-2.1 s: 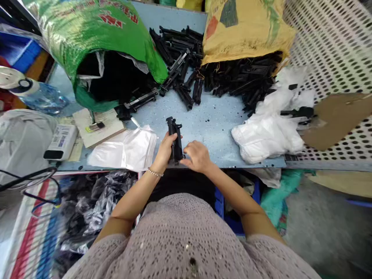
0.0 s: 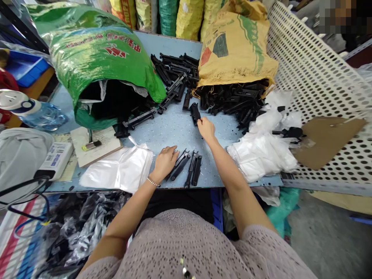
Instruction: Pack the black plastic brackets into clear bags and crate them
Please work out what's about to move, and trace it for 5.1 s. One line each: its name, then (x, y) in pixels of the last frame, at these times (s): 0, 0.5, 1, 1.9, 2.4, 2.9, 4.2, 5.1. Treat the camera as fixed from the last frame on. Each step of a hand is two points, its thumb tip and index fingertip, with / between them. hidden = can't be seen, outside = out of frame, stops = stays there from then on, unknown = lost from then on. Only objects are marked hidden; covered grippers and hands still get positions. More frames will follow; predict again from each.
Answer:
black plastic bracket: (180, 165) (187, 166) (196, 168) stops
black plastic bracket: (195, 114) (177, 161) (169, 152) (174, 178) (174, 178) (178, 168) (182, 168) (182, 168)
black plastic bracket: (187, 98) (187, 98) (187, 98) (168, 137) (172, 156) (165, 156) hidden (172, 165)
black plastic bracket: (173, 91) (173, 91) (173, 91) (173, 91) (173, 91) (173, 91) (167, 160) (158, 202)
left hand: (179, 152)/(179, 147) (182, 149)/(182, 154) (172, 140)/(172, 138) (168, 131)/(169, 130) (175, 147)/(175, 145) (169, 149)/(165, 141) (167, 147)/(172, 151) (170, 179)/(172, 193)
right hand: (199, 120)/(199, 122) (182, 139)/(185, 144) (175, 159)/(178, 168) (175, 163)/(168, 158) (178, 137)/(179, 147) (173, 157)/(176, 161) (172, 153)/(175, 155) (175, 184)/(163, 182)

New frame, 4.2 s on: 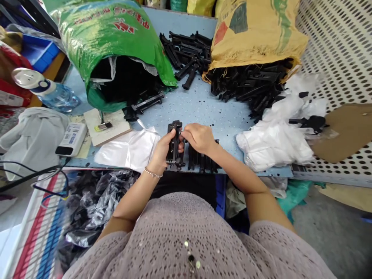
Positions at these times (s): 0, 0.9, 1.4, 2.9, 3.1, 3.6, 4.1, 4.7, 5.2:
black plastic bracket: hidden (180, 148) (180, 148) (180, 148) (180, 148) (180, 148) (176, 150) (160, 142) (146, 141)
black plastic bracket: (175, 144) (165, 182) (168, 140) (154, 174) (152, 168) (113, 211) hidden hidden hidden
clear plastic bag: hidden (131, 151) (132, 152) (129, 150) (130, 150) (107, 193) hidden hidden hidden
left hand: (175, 129)/(180, 135) (178, 161)/(178, 175) (136, 150)/(136, 153) (131, 161)/(128, 139) (136, 162)/(133, 140) (121, 209)/(130, 205) (110, 197)/(106, 203) (139, 149)/(138, 151) (121, 151)/(131, 144)
right hand: (181, 136)/(183, 139) (182, 167)/(171, 164) (174, 152)/(165, 151) (161, 179)/(160, 185) (163, 175)/(163, 183) (161, 171)/(160, 165) (183, 161)/(185, 163) (163, 152)/(161, 152) (152, 153)/(153, 153)

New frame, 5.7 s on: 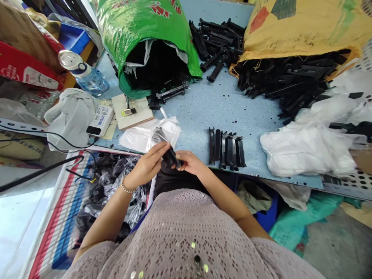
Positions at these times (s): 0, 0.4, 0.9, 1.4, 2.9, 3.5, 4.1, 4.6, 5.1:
black plastic bracket: (215, 146) (215, 146) (215, 146) (200, 142) (166, 146) (173, 145) (178, 144) (138, 190) hidden
black plastic bracket: (166, 150) (172, 143) (118, 195) hidden hidden hidden hidden hidden hidden
clear plastic bag: (160, 138) (170, 140) (121, 193) hidden hidden hidden hidden hidden hidden
clear plastic bag: hidden hidden (152, 137) (152, 137) (158, 134) (159, 135) (173, 139) (137, 188) hidden
left hand: (158, 157)/(170, 142) (168, 168)/(185, 157) (117, 198)/(121, 195) (118, 175)/(116, 180) (149, 140)/(156, 129) (154, 147)/(158, 128) (175, 164)/(187, 151) (134, 194)/(142, 189) (132, 176)/(130, 176)
right hand: (175, 154)/(174, 157) (176, 156)/(177, 159) (205, 148)/(194, 143) (211, 140)/(205, 135) (171, 152)/(172, 153) (176, 156)/(178, 148) (180, 150)/(180, 153) (209, 154)/(203, 151) (227, 156)/(231, 152)

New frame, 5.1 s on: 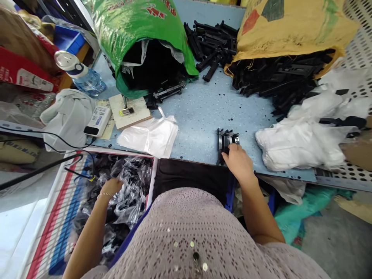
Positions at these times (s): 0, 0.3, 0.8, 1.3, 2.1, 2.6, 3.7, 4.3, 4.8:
black plastic bracket: (234, 142) (234, 142) (234, 142) (234, 142) (234, 142) (227, 147) (169, 143) (163, 143) hidden
black plastic bracket: (223, 145) (211, 145) (167, 123) (169, 136) (136, 193) hidden hidden hidden hidden
clear plastic bag: (150, 136) (150, 136) (152, 137) (155, 138) (132, 191) hidden hidden hidden hidden
clear plastic bag: hidden hidden hidden hidden (150, 136) (150, 136) (154, 138) (162, 138) hidden
left hand: (131, 176)/(128, 177) (164, 142)/(164, 142) (160, 138)/(156, 138) (142, 133)/(150, 121) (138, 199)/(141, 197) (137, 168)/(133, 174) (143, 133)/(152, 123) (169, 170)/(184, 159) unknown
right hand: (223, 154)/(227, 149) (220, 153)/(222, 148) (168, 136)/(167, 135) (170, 146)/(166, 147) (210, 151)/(206, 144) (232, 154)/(230, 155) (171, 152)/(168, 155) (174, 162)/(170, 158) (201, 144)/(198, 139)

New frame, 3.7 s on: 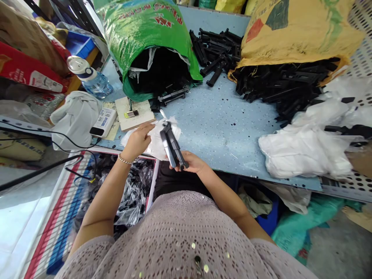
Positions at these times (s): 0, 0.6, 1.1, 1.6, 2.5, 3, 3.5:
black plastic bracket: hidden hidden hidden hidden (210, 85) (210, 85) (206, 131)
clear plastic bag: (158, 139) (165, 140) hidden hidden hidden hidden hidden
left hand: (147, 135)/(156, 125) (172, 172)/(187, 162) unknown
right hand: (174, 155)/(170, 158) (176, 165)/(173, 161) (204, 148)/(201, 143) (219, 140)/(217, 137) (227, 133)/(222, 128) (228, 128)/(222, 127) (214, 125)/(220, 122)

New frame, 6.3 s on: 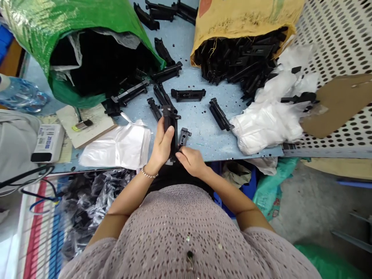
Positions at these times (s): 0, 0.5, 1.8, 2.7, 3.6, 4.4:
black plastic bracket: (171, 133) (180, 146) (178, 151) stops
black plastic bracket: (220, 115) (219, 113) (163, 147) hidden (175, 155) (175, 155)
black plastic bracket: (155, 110) (155, 110) (154, 113) (150, 137) (163, 155) (163, 155)
black plastic bracket: (164, 98) (164, 98) (164, 98) (164, 98) (152, 126) hidden
left hand: (170, 126)/(167, 115) (180, 140)/(175, 135) (161, 141)/(159, 138) (152, 129)/(153, 120) (151, 123)/(156, 119) unknown
right hand: (175, 155)/(180, 162) (223, 116)/(222, 115) (157, 121)/(164, 117) (155, 148)/(167, 145) (164, 131)/(166, 135) (176, 150)/(179, 149)

